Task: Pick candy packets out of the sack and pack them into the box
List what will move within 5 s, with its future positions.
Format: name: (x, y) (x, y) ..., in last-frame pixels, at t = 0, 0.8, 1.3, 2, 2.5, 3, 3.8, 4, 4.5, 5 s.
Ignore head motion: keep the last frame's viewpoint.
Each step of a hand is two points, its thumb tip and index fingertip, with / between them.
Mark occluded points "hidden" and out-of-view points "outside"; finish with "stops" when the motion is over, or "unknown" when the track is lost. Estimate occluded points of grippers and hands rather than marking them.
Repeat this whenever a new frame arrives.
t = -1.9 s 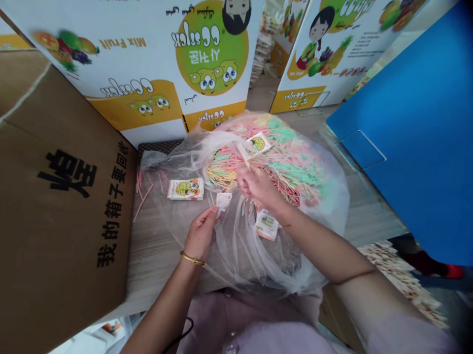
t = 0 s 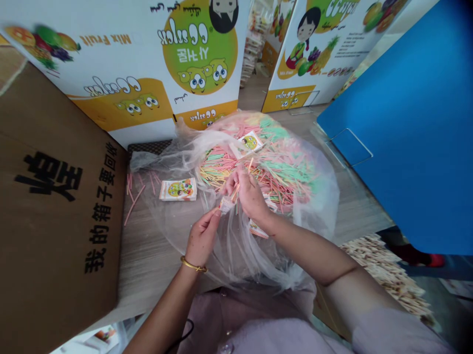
small white candy packet: (226, 206) (224, 208) (223, 208) (206, 209) (217, 209) (223, 215) (196, 210) (179, 201) stops
left hand: (222, 212)/(224, 207) (220, 209)/(224, 207) (217, 207)/(224, 202) (201, 210)/(205, 205) (211, 214)/(216, 210) (226, 224)/(226, 210) (195, 219)/(185, 208) (196, 226)/(194, 210) (214, 225)/(202, 208) (221, 224)/(219, 208)
right hand: (241, 162)/(234, 186) (219, 183)/(212, 195) (243, 156)/(215, 166) (228, 203)/(228, 203) (219, 191)/(219, 187) (223, 190)/(208, 199) (192, 200)/(190, 200) (175, 191)/(169, 189) (266, 199)/(267, 199) (281, 193)/(278, 193)

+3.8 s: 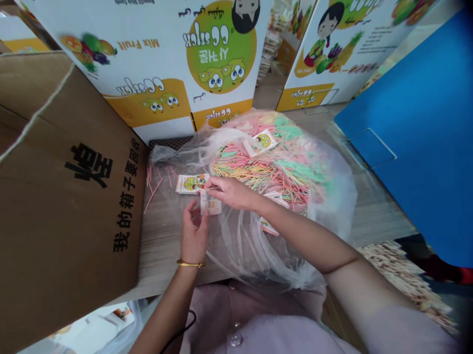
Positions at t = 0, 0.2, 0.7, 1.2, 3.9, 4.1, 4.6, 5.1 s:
small white candy packet: (210, 203) (194, 194) stops
small white candy packet: hidden hidden (273, 212) (273, 212) (214, 202) (217, 201) (221, 197) (230, 199)
bunch of pastel candy sticks: hidden hidden hidden hidden hidden (240, 164) (239, 179) (256, 162)
left hand: (209, 211)/(200, 201) (210, 217)/(208, 203) (226, 218)/(215, 202) (234, 217)/(232, 202) (212, 204)/(214, 203) (215, 202)/(217, 200) (223, 202)/(221, 203) (225, 206)/(227, 203)
right hand: (207, 192)/(205, 193) (191, 184)/(185, 182) (278, 196)/(279, 196) (295, 191)/(291, 191) (226, 170)/(228, 173) (231, 164)/(231, 166) (228, 186)/(231, 185) (242, 156)/(249, 175)

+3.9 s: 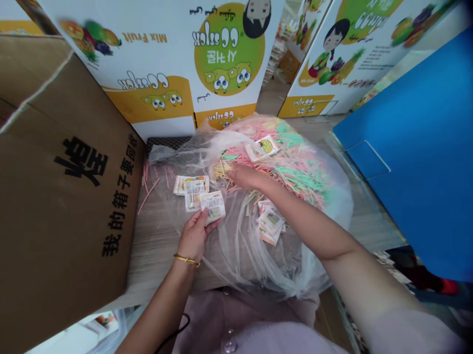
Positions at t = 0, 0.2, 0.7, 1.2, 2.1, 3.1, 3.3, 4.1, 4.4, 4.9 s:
small white candy packet: (212, 206) (216, 204) (221, 201) (230, 203) (234, 206) (238, 208) (235, 208) (195, 197) stops
bunch of pastel candy sticks: hidden (241, 168) (241, 184) (261, 168) (246, 193) (244, 202) hidden hidden hidden hidden
left hand: (211, 208)/(213, 206) (215, 206)/(217, 204) (223, 206)/(221, 207) (226, 211)/(227, 208) (231, 212)/(233, 207) (234, 213)/(239, 211) (237, 217)/(237, 208) (203, 224)/(200, 209) (221, 226)/(211, 207) (221, 221)/(217, 212)
right hand: (227, 173)/(228, 176) (232, 167)/(232, 170) (230, 190)/(232, 189) (247, 161)/(253, 180) (236, 186)/(224, 195) (237, 171)/(219, 189) (261, 153)/(234, 165) (192, 194)/(195, 193) (254, 178)/(254, 184) (296, 205)/(291, 209)

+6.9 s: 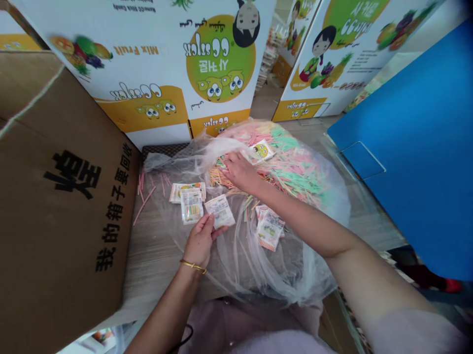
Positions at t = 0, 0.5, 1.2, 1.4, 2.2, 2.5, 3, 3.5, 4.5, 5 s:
small white candy packet: (220, 211) (222, 206) (227, 207) (232, 210) (232, 210) (229, 212) (230, 216) (227, 218) (192, 212) (193, 210)
bunch of pastel candy sticks: hidden (249, 173) (250, 185) (257, 189) (240, 202) (234, 208) hidden hidden hidden hidden
left hand: (217, 213)/(217, 216) (222, 212)/(223, 213) (223, 218)/(223, 214) (226, 219)/(226, 214) (229, 220)/(230, 215) (225, 220)/(227, 216) (229, 222)/(229, 218) (227, 226)/(226, 217) (215, 240)/(212, 222) (223, 229)/(225, 218)
right hand: (222, 171)/(223, 166) (242, 152)/(240, 163) (240, 179)/(244, 194) (259, 158)/(254, 184) (234, 189)/(218, 206) (229, 198)/(216, 208) (237, 180)/(220, 181) (226, 197)/(217, 185) (260, 190)/(260, 195) (293, 211)/(285, 208)

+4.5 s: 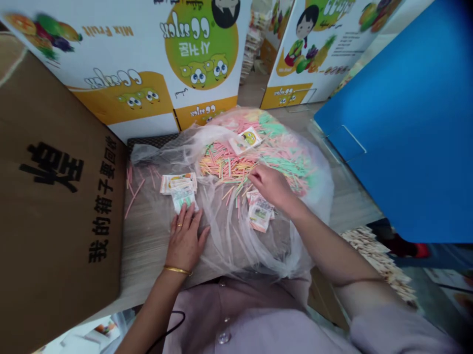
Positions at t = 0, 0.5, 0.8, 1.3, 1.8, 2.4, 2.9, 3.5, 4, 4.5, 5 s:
small white candy packet: (259, 213) (259, 213) (232, 209) (221, 207) (214, 204) (214, 203) (212, 196) (210, 191) (218, 191) (222, 196) (222, 198)
bunch of pastel candy sticks: hidden hidden hidden hidden hidden hidden hidden (225, 168) (237, 161) (232, 170) (225, 186)
left hand: (208, 227)/(204, 210) (214, 214)/(216, 205) (239, 212)/(239, 207) (224, 206)/(224, 204) (215, 204)/(217, 204) (213, 202)/(214, 203) (211, 200)/(212, 200) (211, 195)/(210, 198) (214, 200)/(215, 201) (218, 200)/(221, 200) (219, 200)/(222, 198)
right hand: (249, 176)/(250, 180) (280, 193)/(274, 192) (243, 199)/(238, 204) (219, 169)/(226, 162) (235, 154)/(237, 151) (230, 159)/(226, 155) (225, 155)/(221, 153) (222, 173)/(224, 171) (224, 161)/(229, 176) (223, 166)/(214, 183) (219, 175)/(210, 186)

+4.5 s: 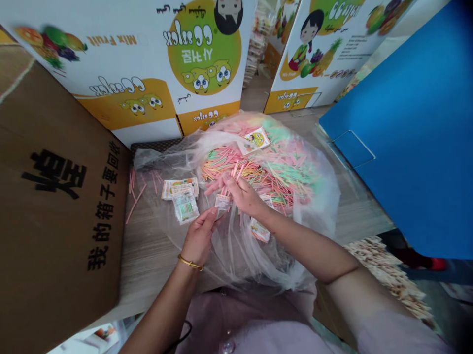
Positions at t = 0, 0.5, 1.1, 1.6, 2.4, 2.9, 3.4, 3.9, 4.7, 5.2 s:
small white candy packet: (222, 204) (223, 206) (220, 207) (185, 204) stops
small white candy packet: hidden hidden hidden hidden (268, 211) (219, 223) (214, 217) (212, 209) (212, 206) (213, 204)
bunch of pastel candy sticks: (234, 178) (226, 195) hidden hidden hidden hidden hidden hidden hidden hidden
bunch of pastel candy sticks: hidden hidden hidden hidden hidden hidden hidden hidden (223, 159) (239, 169)
left hand: (219, 209)/(222, 208) (220, 208)/(223, 206) (226, 215)/(223, 206) (206, 238)/(202, 220) (213, 224)/(215, 217) (225, 223)/(224, 218) (217, 215)/(216, 211) (211, 211)/(213, 211) stops
right hand: (224, 175)/(215, 191) (219, 184)/(210, 194) (218, 199)/(207, 188) (183, 196)/(182, 194) (286, 201)/(281, 199) (228, 202)/(226, 201) (227, 179)/(219, 177) (218, 169)/(215, 165) (220, 154)/(219, 160) (226, 150)/(228, 155)

